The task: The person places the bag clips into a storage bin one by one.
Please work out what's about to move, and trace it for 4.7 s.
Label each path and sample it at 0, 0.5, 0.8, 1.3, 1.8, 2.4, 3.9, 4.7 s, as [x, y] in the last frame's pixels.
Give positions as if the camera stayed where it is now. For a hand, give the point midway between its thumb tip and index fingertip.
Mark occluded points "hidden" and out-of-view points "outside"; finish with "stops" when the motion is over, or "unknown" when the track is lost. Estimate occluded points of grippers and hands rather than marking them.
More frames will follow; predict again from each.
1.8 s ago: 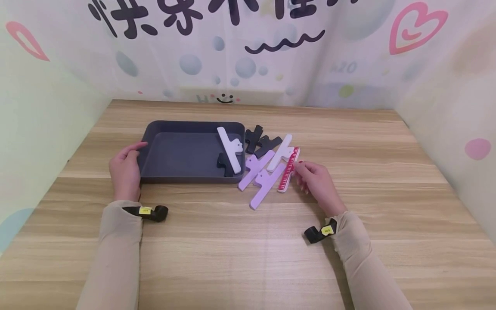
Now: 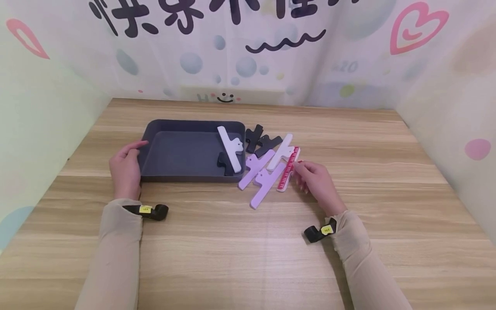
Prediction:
red and white bag clip: [289, 169] [291, 168] [295, 165] [298, 157] [283, 152] [264, 148] [235, 155] [230, 153]
right hand: [293, 170] [296, 168] [301, 164] [306, 159] [291, 155] [272, 150] [240, 158] [238, 158]

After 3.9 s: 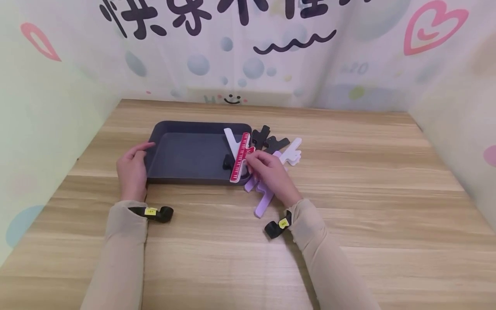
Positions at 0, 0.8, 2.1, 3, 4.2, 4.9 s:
right hand: [246, 161] [244, 160] [266, 156] stops

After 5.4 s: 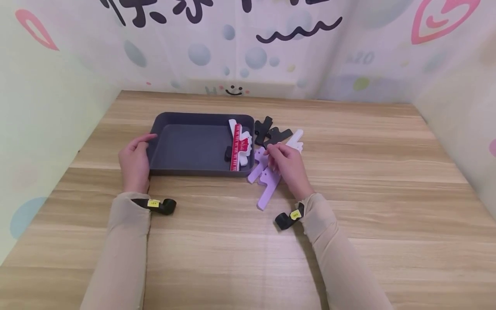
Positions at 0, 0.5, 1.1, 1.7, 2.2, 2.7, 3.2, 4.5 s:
right hand: [266, 149] [266, 150] [265, 150] [265, 149] [270, 147] [276, 143] [290, 142] [306, 143]

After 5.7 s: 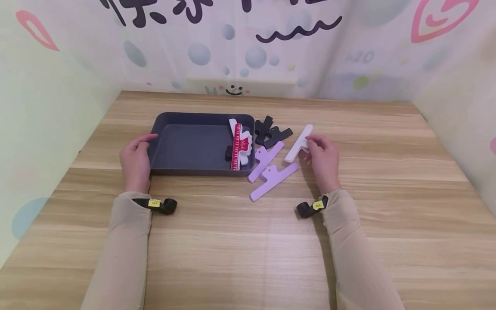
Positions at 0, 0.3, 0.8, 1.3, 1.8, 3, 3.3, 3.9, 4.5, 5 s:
white bag clip: [300, 143] [300, 143] [299, 145] [298, 145] [299, 143] [270, 141] [258, 148] [250, 155] stops
right hand: [307, 139] [306, 139] [305, 139] [305, 140] [306, 138] [279, 140] [266, 145] [258, 151] stops

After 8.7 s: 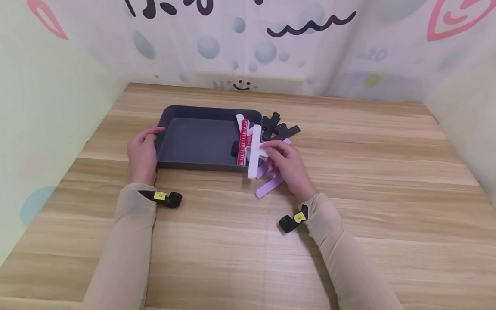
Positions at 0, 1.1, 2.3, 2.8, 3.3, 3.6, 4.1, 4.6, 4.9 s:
white bag clip: [256, 152] [256, 144] [219, 142] [212, 141] [201, 141] stops
right hand: [264, 148] [263, 144] [225, 141] [218, 139] [218, 140] [222, 134] [252, 132] [267, 145] [271, 151]

